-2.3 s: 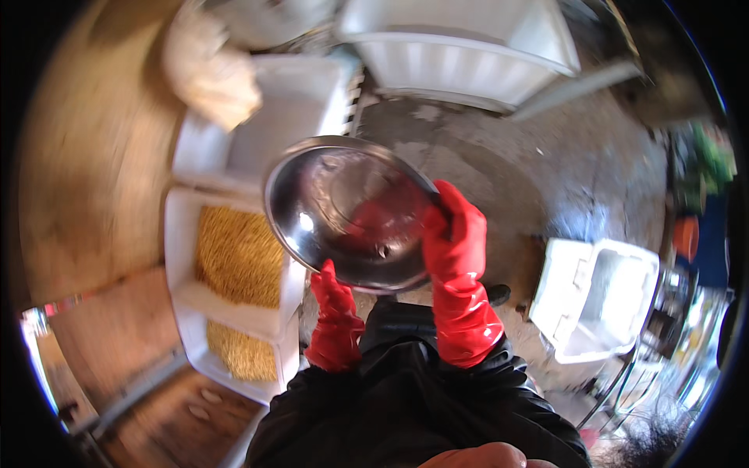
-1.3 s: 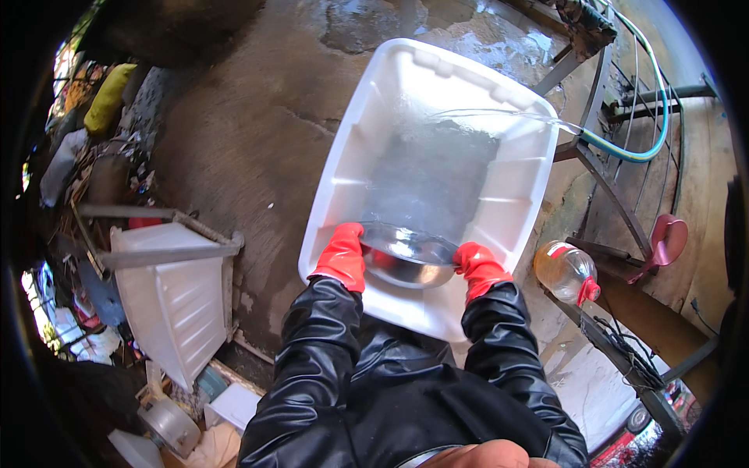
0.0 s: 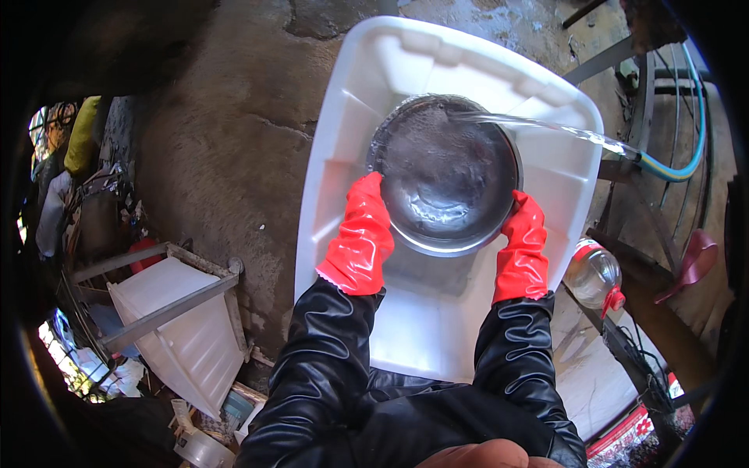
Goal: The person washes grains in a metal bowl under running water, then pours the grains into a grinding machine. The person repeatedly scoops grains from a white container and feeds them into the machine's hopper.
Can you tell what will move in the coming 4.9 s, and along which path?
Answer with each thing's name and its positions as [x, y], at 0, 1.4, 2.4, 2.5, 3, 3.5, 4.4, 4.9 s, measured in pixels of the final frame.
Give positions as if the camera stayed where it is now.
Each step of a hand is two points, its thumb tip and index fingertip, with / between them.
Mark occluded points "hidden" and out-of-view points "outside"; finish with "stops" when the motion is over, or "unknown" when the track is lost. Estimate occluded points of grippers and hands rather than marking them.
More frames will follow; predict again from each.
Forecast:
stainless steel bowl: [445, 174] [322, 432] outside outside outside [356, 374] [432, 229] [443, 180]
left hand: [381, 179]/[378, 174] [331, 447]/[331, 439] outside outside [332, 465]/[327, 459] [302, 400]/[307, 402] [374, 216]/[365, 215] [390, 159]/[384, 160]
right hand: [509, 202]/[514, 193] [354, 432]/[343, 426] outside outside outside [466, 369]/[477, 350] [486, 238]/[500, 223] [501, 187]/[505, 180]

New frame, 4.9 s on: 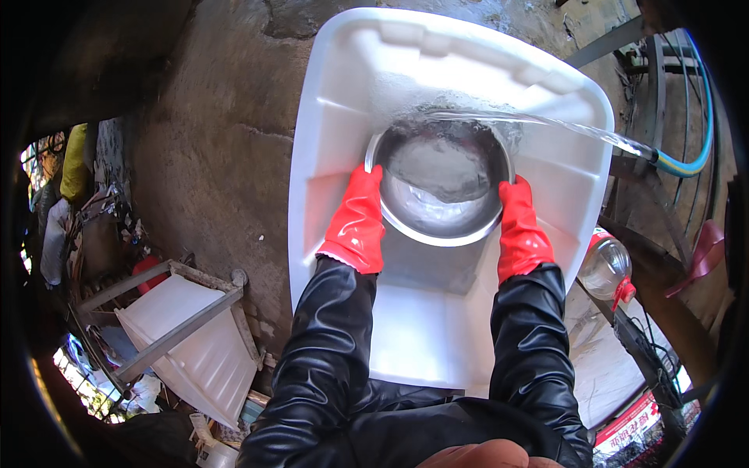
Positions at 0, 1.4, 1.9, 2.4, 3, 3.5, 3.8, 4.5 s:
stainless steel bowl: [440, 179] [455, 236] [366, 415] [342, 461] outside outside outside [373, 395]
left hand: [382, 162]/[376, 162] [332, 280]/[345, 259] [332, 433]/[335, 421] outside/[358, 462] outside/[362, 467] outside/[367, 465] [351, 463]/[349, 457] [320, 420]/[331, 410]
right hand: [502, 182]/[506, 173] [560, 237]/[562, 220] [448, 411]/[447, 387] [336, 462]/[335, 451] outside outside outside [464, 398]/[464, 384]

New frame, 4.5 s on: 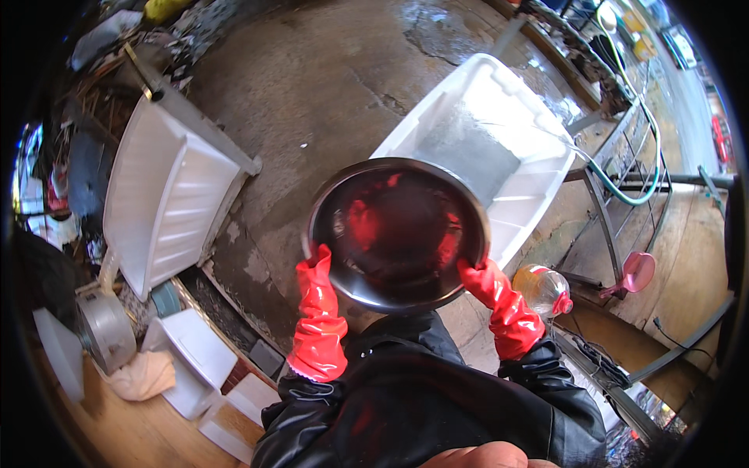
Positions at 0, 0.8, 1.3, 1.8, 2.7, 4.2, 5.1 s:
stainless steel bowl: [397, 234] [429, 230] [448, 193] [467, 161] [489, 152] [374, 280] [199, 378]
left hand: [324, 248]/[326, 258] [395, 190]/[383, 193] [415, 160]/[405, 157] [442, 132]/[431, 135] [460, 113]/[451, 120] [314, 301]/[326, 301] [213, 402]/[213, 392]
right hand: [465, 264]/[463, 259] [474, 241]/[474, 239] [489, 206]/[492, 208] [495, 197]/[499, 191] [512, 203]/[523, 192] [455, 275]/[445, 267] [169, 351]/[170, 337]

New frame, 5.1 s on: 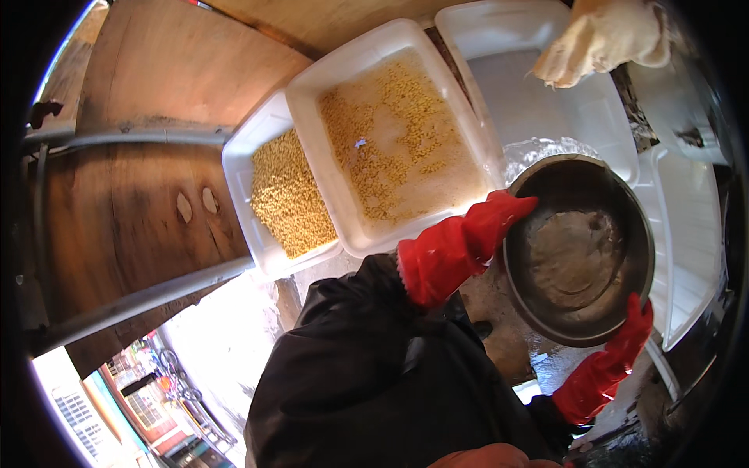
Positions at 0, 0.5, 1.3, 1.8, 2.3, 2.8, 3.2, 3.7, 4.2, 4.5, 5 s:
stainless steel bowl: [577, 249] [617, 196] [580, 274] [565, 390] [560, 467] [542, 467] outside [488, 466] outside outside [483, 452]
left hand: [528, 220]/[527, 202] [569, 221]/[567, 205] [521, 247]/[521, 230] [552, 318]/[546, 311] [582, 438]/[578, 433] [584, 446]/[583, 435] [588, 433]/[585, 429] [578, 440]/[575, 438] [568, 449]/[567, 446] stops
right hand: [636, 295]/[636, 288] [693, 170]/[689, 157] [610, 350]/[625, 335] [509, 449]/[542, 447] outside [493, 467]/outside [487, 465]/[485, 465] [475, 450]/[470, 447] [467, 465]/[474, 460] [475, 462]/[466, 462] [466, 432]/[471, 430]

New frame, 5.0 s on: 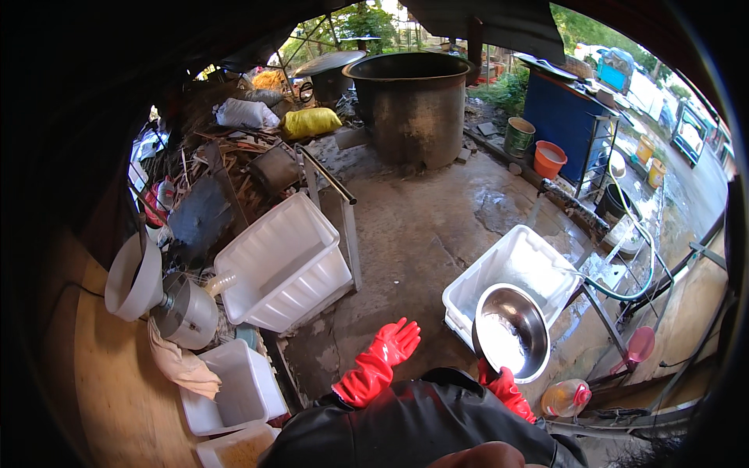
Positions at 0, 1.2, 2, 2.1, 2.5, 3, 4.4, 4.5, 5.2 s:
stainless steel bowl: [511, 333] [511, 331] [532, 341] [534, 345] [527, 349] [518, 331] [497, 322] [501, 314] [511, 301]
left hand: [395, 324]/[404, 318] [398, 328]/[405, 322] [422, 313]/[431, 310] [425, 313]/[434, 310] [416, 297]/[423, 296] [450, 271]/[458, 271] [469, 309]/[465, 314] [476, 301]/[473, 306] [468, 303]/[467, 309]
right hand: [489, 372]/[490, 365] [490, 371]/[491, 361] [506, 373]/[500, 366] [511, 375]/[504, 366] [507, 374]/[501, 364] [510, 373]/[503, 367] [527, 320]/[530, 324] [531, 314]/[535, 320] [538, 313]/[536, 318]

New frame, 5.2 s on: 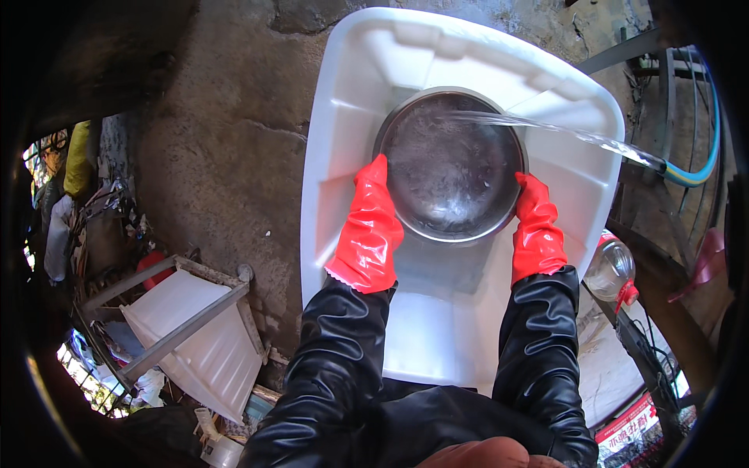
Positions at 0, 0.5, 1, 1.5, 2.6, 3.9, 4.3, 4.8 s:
stainless steel bowl: [451, 166] [464, 168] [475, 217] [386, 391] outside [336, 403] [487, 208] [480, 179]
left hand: [372, 230]/[379, 230] [382, 193]/[392, 193] [370, 212]/[386, 208] [319, 388]/[331, 380] [317, 467]/[315, 460] [295, 418]/[286, 409] [352, 399]/[353, 375] [361, 397]/[365, 380]
right hand: [521, 170]/[518, 170] [536, 193]/[537, 183] [559, 251]/[559, 237] [482, 405]/[480, 380] outside [410, 412]/[414, 398] [553, 235]/[566, 205] [516, 215]/[524, 202]

